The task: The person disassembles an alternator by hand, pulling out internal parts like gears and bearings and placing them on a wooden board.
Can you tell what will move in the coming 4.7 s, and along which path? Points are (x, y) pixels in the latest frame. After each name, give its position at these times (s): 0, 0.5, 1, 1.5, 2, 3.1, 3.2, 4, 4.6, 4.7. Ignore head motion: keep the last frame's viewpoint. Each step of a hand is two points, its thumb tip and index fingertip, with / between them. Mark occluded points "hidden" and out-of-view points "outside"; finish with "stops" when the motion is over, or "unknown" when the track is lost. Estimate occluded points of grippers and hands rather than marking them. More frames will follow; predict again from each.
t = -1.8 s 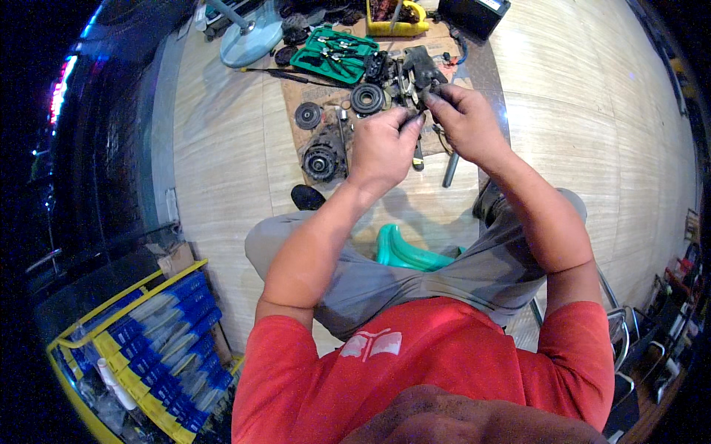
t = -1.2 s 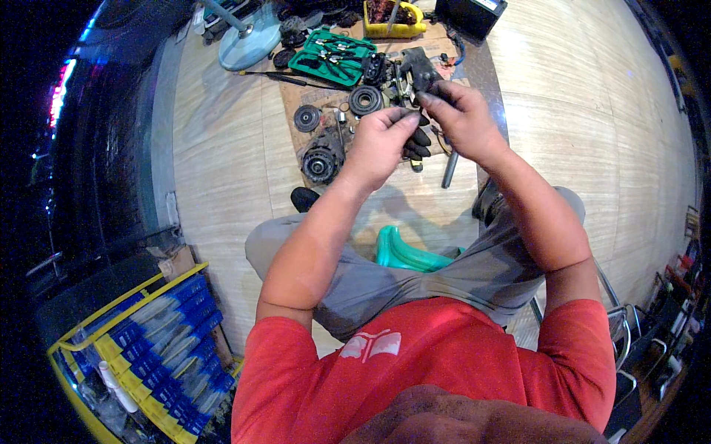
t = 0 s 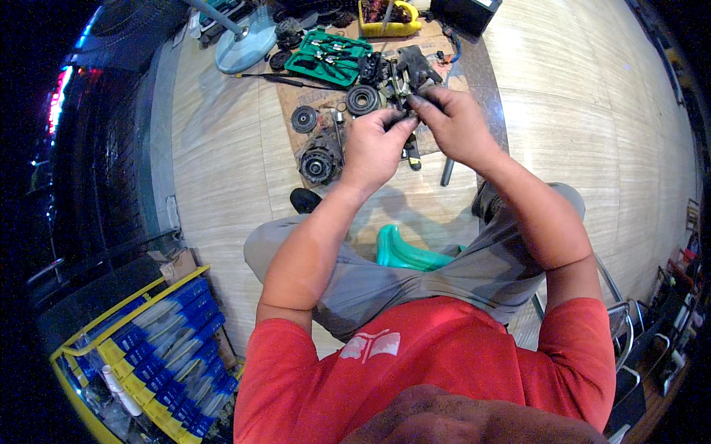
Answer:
small thin dark metal part: (412, 110) (397, 109) (398, 115) stops
left hand: (412, 122)/(410, 122) (385, 99)/(401, 94) (391, 107)/(397, 99) (395, 105)/(405, 101) (395, 107)/(402, 102) stops
right hand: (413, 101)/(418, 108) (406, 120)/(403, 121) (401, 131)/(400, 128) (403, 134)/(403, 133) stops

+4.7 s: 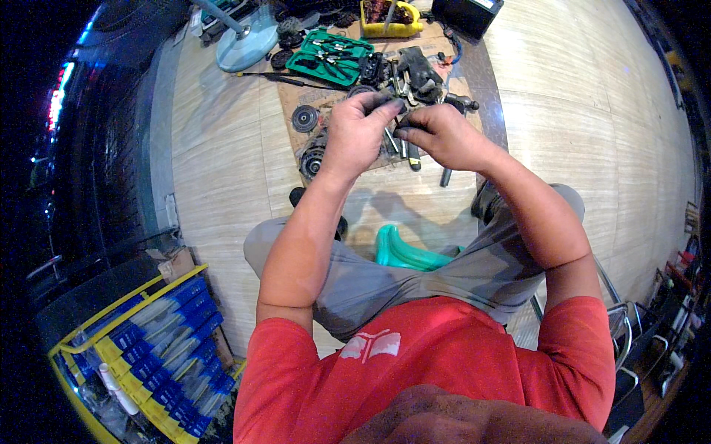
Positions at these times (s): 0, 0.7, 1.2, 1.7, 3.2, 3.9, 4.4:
left hand: (397, 105)/(399, 102) (398, 104)/(393, 110) (396, 106)/(391, 105) (392, 104)/(386, 104) (396, 108)/(390, 112) (400, 109)/(392, 113) (400, 110)/(385, 113)

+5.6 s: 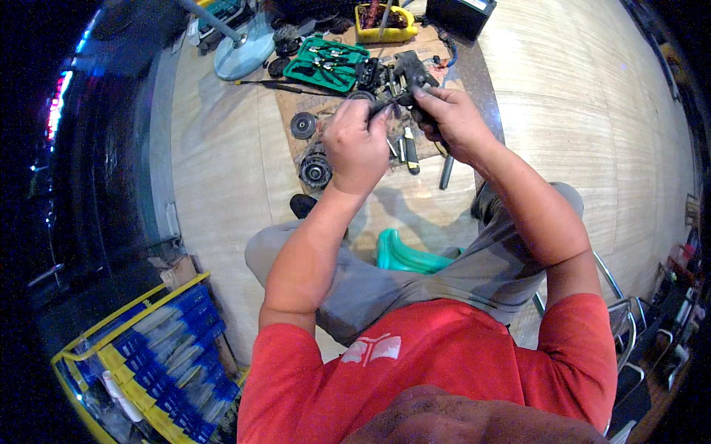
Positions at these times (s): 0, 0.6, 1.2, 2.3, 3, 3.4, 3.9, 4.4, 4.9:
left hand: (386, 111)/(374, 114) (388, 112)/(379, 113) (391, 112)/(390, 115) (387, 118)/(384, 119) (398, 125)/(395, 124) (404, 124)/(414, 126) (400, 119)/(399, 124) (401, 126)/(401, 128) (410, 124)/(415, 126)
right hand: (412, 95)/(412, 111) (410, 97)/(405, 101) (411, 97)/(405, 99) (416, 95)/(415, 92) (419, 90)/(416, 93) (420, 92)/(416, 90) (419, 92)/(415, 93) (421, 93)/(418, 94) (423, 92)/(421, 94)

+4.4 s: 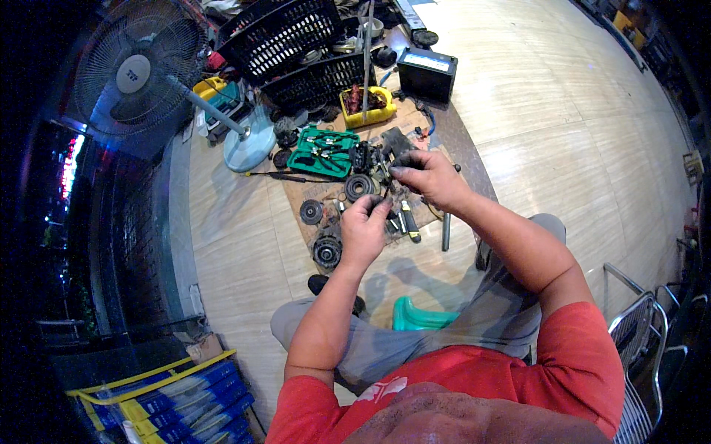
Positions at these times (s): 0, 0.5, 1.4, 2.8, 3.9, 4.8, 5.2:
small thin dark metal part: (389, 186) (392, 187) (393, 185) (396, 184) (404, 183) stops
left hand: (386, 204)/(387, 206) (391, 201)/(396, 202) (386, 198)/(387, 201) (389, 202)/(390, 201) (400, 203)/(398, 203) (401, 200)/(400, 201) (399, 197)/(397, 194)

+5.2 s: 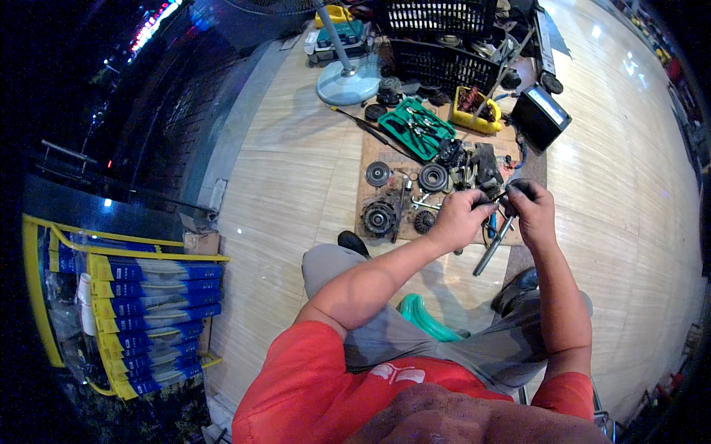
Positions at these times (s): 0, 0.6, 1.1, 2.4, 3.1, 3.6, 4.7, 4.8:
small thin dark metal part: (501, 196) (500, 200) (502, 200) (486, 190) (486, 189) (487, 191) (487, 200) (490, 202)
left hand: (490, 208)/(488, 204) (491, 211)/(489, 209) (494, 211)/(489, 211) (481, 197)/(484, 203) (481, 198)/(485, 203) (482, 201)/(487, 204) (479, 205)/(489, 204) (480, 206)/(491, 205)

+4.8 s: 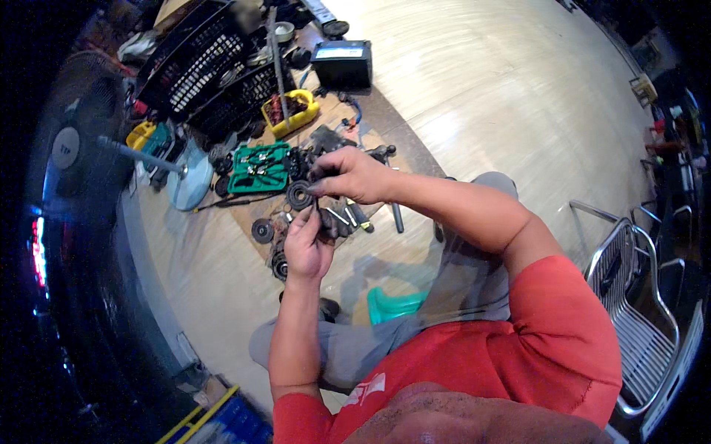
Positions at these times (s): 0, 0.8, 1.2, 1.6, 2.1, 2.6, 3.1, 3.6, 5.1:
small thin dark metal part: (314, 200) (312, 184) (317, 190) (318, 184) (319, 203) (324, 184) (323, 180) (312, 177) hidden
left hand: (313, 209)/(321, 199) (306, 200)/(314, 196) (317, 201)/(327, 194) (306, 202)/(307, 209) (296, 207)/(291, 205) (223, 218)/(217, 214) (214, 233)/(210, 233) (234, 256)/(223, 248) (273, 245)/(263, 234)
right hand: (313, 192)/(315, 189) (316, 172)/(318, 173) (317, 182)/(321, 182) (321, 177)/(325, 176) (333, 204)/(334, 197) (331, 186)/(341, 180) (325, 183)/(333, 186) (310, 178)/(313, 180) (389, 203)/(391, 191)

